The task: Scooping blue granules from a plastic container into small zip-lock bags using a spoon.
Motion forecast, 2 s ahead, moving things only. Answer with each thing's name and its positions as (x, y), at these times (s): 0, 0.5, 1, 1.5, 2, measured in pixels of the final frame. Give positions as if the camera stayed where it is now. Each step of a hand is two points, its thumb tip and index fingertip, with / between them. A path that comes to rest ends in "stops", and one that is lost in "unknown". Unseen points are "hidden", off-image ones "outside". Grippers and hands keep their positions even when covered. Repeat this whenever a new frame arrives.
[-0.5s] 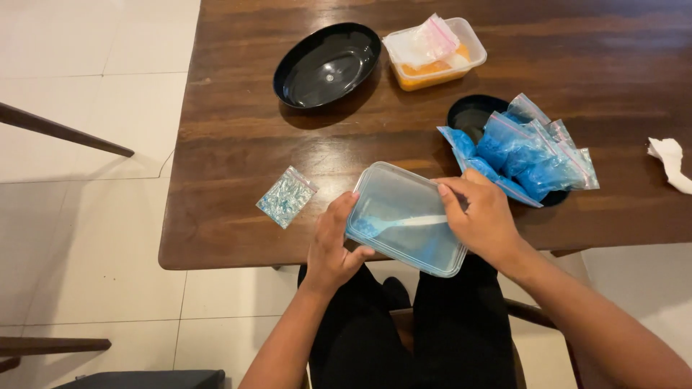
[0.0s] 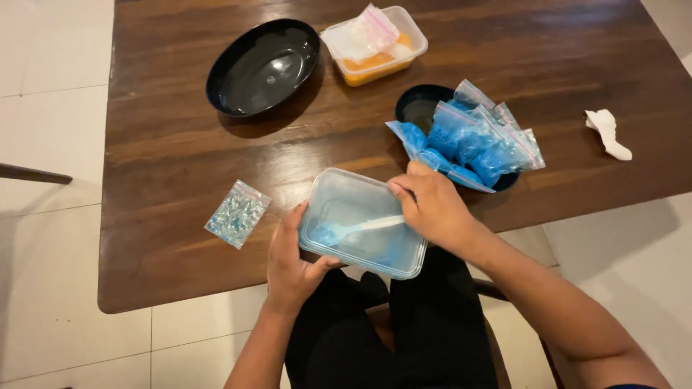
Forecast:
clear lidded plastic container with spoon and blue residue: (364, 223) (368, 231) (364, 236) (374, 237) (371, 230)
left hand: (341, 264)/(302, 201) (346, 275)/(310, 205) (343, 255)/(319, 219) (387, 206)/(356, 165) (384, 213)/(354, 166)
right hand: (392, 185)/(391, 195) (397, 195)/(397, 206) (397, 211)/(386, 192) (399, 221)/(380, 208) (392, 238)/(392, 193)

